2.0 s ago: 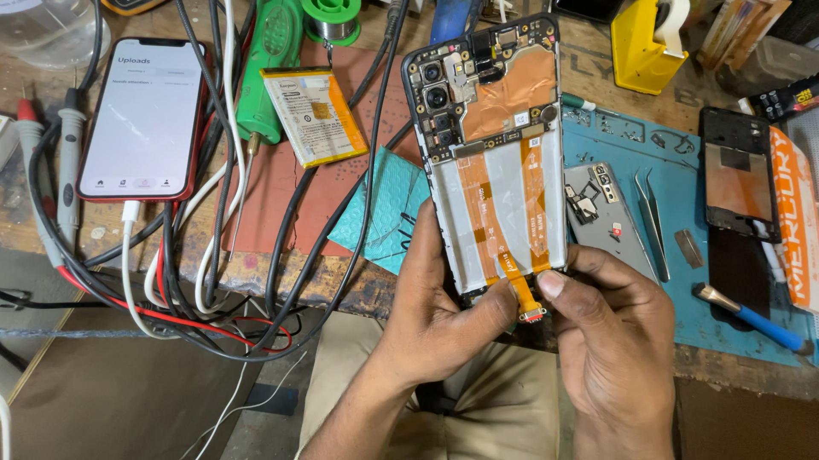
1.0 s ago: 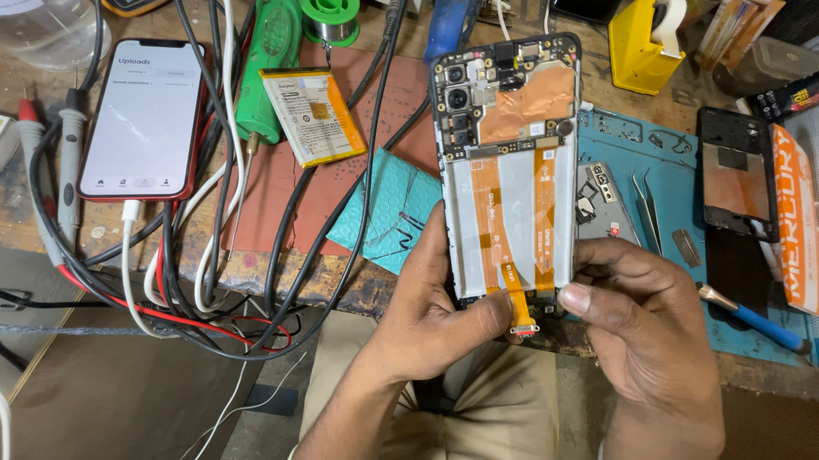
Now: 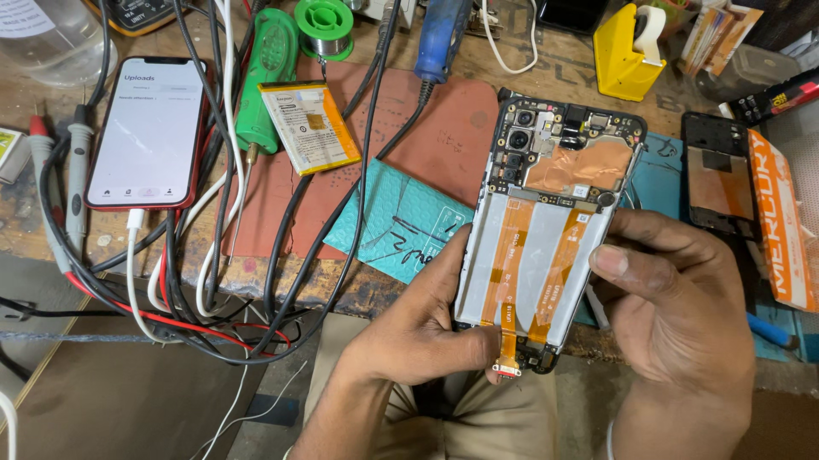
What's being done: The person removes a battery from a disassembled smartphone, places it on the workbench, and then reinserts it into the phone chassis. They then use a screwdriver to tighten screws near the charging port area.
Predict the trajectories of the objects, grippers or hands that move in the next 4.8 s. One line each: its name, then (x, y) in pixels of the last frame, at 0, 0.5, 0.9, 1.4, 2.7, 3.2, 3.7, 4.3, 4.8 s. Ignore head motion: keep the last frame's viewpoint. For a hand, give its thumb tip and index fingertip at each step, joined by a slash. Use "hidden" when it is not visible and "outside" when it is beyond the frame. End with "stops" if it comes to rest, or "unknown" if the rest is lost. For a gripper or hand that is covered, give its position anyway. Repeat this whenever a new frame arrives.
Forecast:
open smartphone chassis with orange flex cables: (546, 233) (548, 231) (552, 233) (542, 236) (515, 205) (478, 194) (478, 187) stops
left hand: (489, 342)/(504, 223) (498, 341)/(514, 225) (499, 342)/(513, 226) (499, 357)/(527, 235) (525, 273)/(525, 206) (487, 264)/(479, 184) (504, 285)/(481, 192) (500, 290)/(474, 191) (505, 319)/(470, 197)
right hand: (611, 258)/(599, 226) (618, 246)/(606, 221) (627, 244)/(615, 227) (622, 229)/(610, 210) (507, 344)/(609, 227) (581, 313)/(555, 251) (550, 324)/(546, 258) (535, 319)/(535, 257) (535, 327)/(535, 276)

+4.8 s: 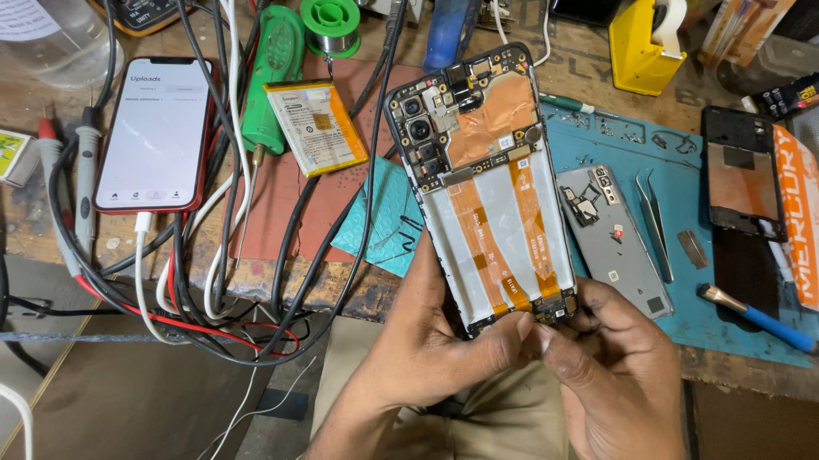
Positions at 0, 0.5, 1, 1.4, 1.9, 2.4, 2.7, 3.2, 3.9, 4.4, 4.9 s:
open smartphone chassis with orange flex cables: (484, 189) (489, 214) (494, 216) (471, 235) (468, 220) (474, 216) (484, 217) (484, 219) (507, 188) stops
small black speaker module: (585, 208) (585, 208) (585, 208) (585, 208) (585, 208) (585, 208) (585, 208) (593, 209) (637, 226) (657, 206) (653, 213)
teal textured pad: (384, 217) (384, 217) (442, 255) (415, 262) (440, 208) stops
left hand: (517, 330)/(481, 202) (513, 311)/(502, 228) (415, 256)/(399, 216) (420, 284)/(360, 165) (468, 310)/(498, 254) (512, 358)/(524, 277) (518, 360)/(528, 280) (518, 359)/(523, 281) (628, 213)/(620, 197) (621, 217)/(630, 199) (623, 225)/(635, 206)
right hand: (548, 335)/(548, 280) (577, 319)/(571, 267) (581, 301)/(571, 256) (555, 290)/(554, 250) (536, 292)/(544, 246) (550, 288)/(569, 247) (638, 218)/(647, 205) (601, 215)/(615, 208) (654, 228)/(655, 216) (649, 246)/(674, 219) (684, 231)/(696, 195)

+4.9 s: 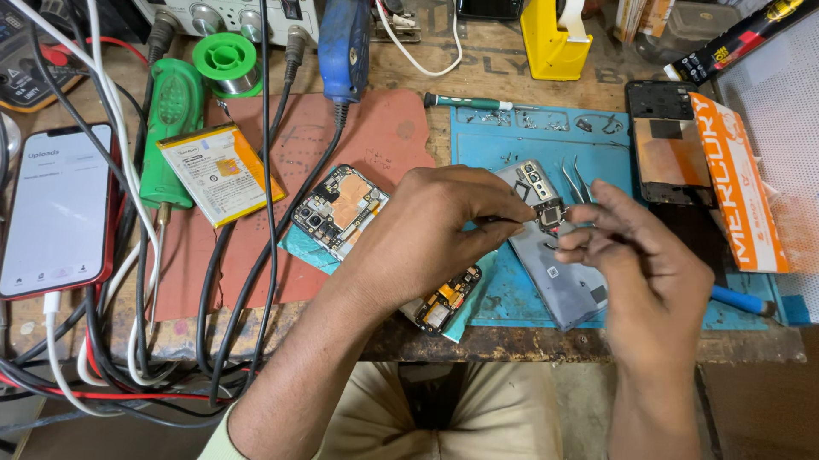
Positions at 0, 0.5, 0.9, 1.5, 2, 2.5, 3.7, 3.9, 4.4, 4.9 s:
open smartphone chassis with orange flex cables: (356, 220) (356, 220) (356, 220) (356, 220) (356, 220) (343, 249) (321, 243) (317, 242) (329, 237) (364, 238)
small black speaker module: (549, 215) (545, 214) (539, 212) (546, 232) (541, 256) (448, 306) (437, 307) (435, 303) (444, 309) (454, 313)
left hand: (518, 233)/(527, 212) (511, 237)/(520, 217) (509, 234)/(517, 216) (527, 245)/(537, 217) (425, 317)/(410, 284) (408, 341)/(385, 309) (398, 337)/(376, 325) (393, 340)/(390, 314) (411, 338)/(392, 317) (392, 332)/(311, 299)
right hand: (585, 227)/(593, 188) (569, 218)/(568, 205) (559, 254)/(569, 232) (551, 249)/(568, 210) (534, 269)/(556, 249) (453, 309)/(462, 276) (431, 319)/(438, 271) (428, 321)/(435, 267) (435, 318)/(460, 251) (450, 307)/(467, 251)

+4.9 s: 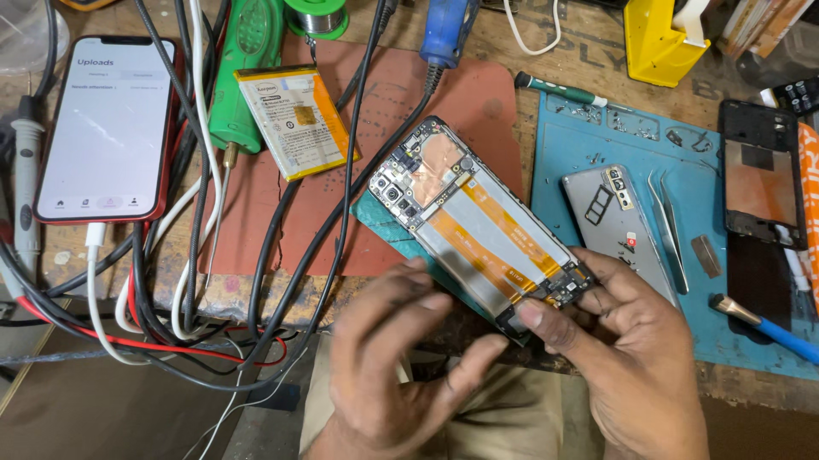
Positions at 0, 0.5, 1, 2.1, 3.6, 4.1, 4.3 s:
open smartphone chassis with orange flex cables: (479, 224) (503, 203) (516, 209) (507, 230) (473, 214) (471, 220) (473, 228)
small black speaker module: (522, 316) (525, 347) (535, 349) (531, 321) hidden hidden hidden
left hand: (502, 336)/(432, 286) (514, 365)/(511, 321) (521, 370)/(512, 333) (476, 318)/(457, 249) (496, 326)/(528, 272) (488, 335)/(527, 278) (487, 361)/(535, 282)
right hand: (532, 311)/(552, 253) (564, 335)/(565, 284) (576, 332)/(575, 296) (552, 306)/(565, 256) (721, 253)/(746, 242) (746, 297)/(752, 298) (728, 294)/(737, 305)

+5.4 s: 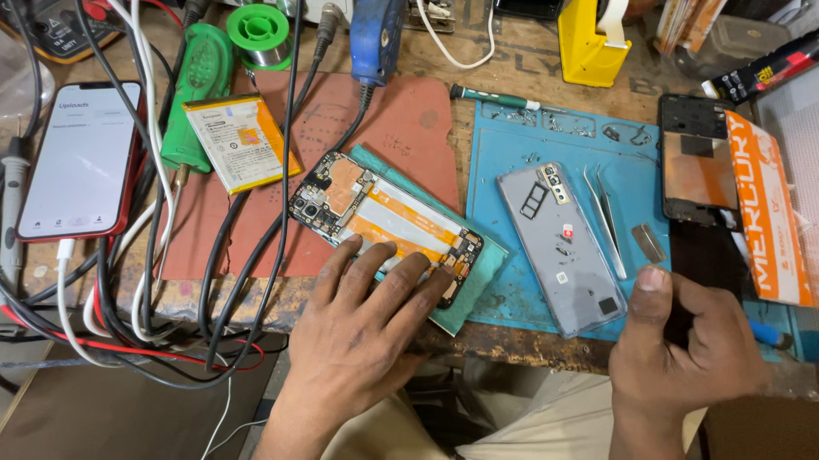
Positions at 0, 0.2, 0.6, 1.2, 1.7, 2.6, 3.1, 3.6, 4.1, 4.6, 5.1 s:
green precision screwdriver: (499, 98) (499, 98) (499, 98) (499, 98) (499, 98) (499, 98) (499, 98) (496, 84) (728, 152) (701, 253) (681, 251)
left hand: (413, 352)/(445, 269) (417, 356)/(448, 272) (418, 359)/(448, 278) (419, 361)/(452, 271) (418, 349)/(452, 262) (452, 304)/(447, 261) (450, 301)/(447, 262) (447, 307)/(441, 266) (448, 302)/(443, 262) stops
right hand: (648, 285)/(654, 288) (652, 286)/(655, 293) (646, 278)/(650, 295) (635, 275)/(644, 293) (626, 273)/(643, 286) (699, 247)/(709, 225) (683, 209)/(683, 191) (525, 83)/(516, 74) (666, 160)/(680, 123) (630, 252)/(741, 231) (618, 259)/(755, 233)

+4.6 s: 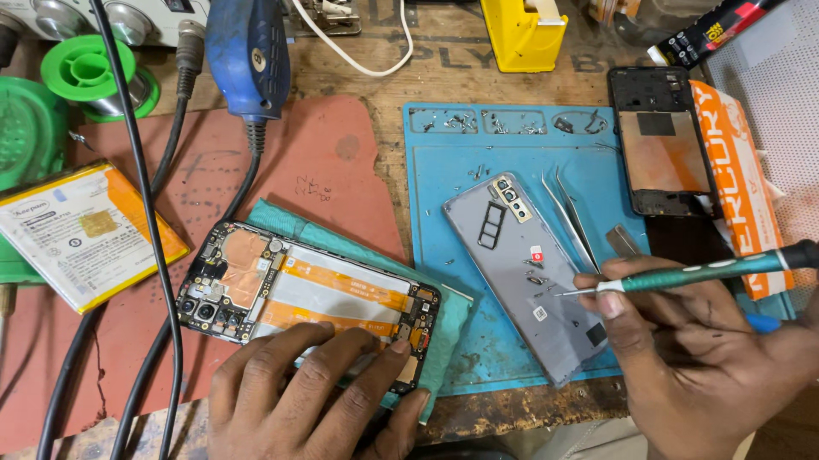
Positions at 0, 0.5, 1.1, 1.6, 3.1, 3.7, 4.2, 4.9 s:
green precision screwdriver: (697, 273) (672, 272) (560, 282) (645, 258) (516, 260) (528, 270) (509, 263) (523, 256)
left hand: (417, 387)/(395, 350) (411, 395)/(390, 353) (401, 405)/(378, 367) (398, 400)/(375, 367) (401, 398)/(382, 360) (401, 400)/(384, 360) (403, 405)/(386, 363) (403, 386)/(380, 354)
right hand: (615, 285)/(745, 247) (602, 293)/(765, 250) (492, 314)/(655, 240) (582, 269)/(594, 264) (465, 292)/(604, 204) (474, 295)/(610, 213) (471, 285)/(585, 209) (478, 276)/(610, 199)

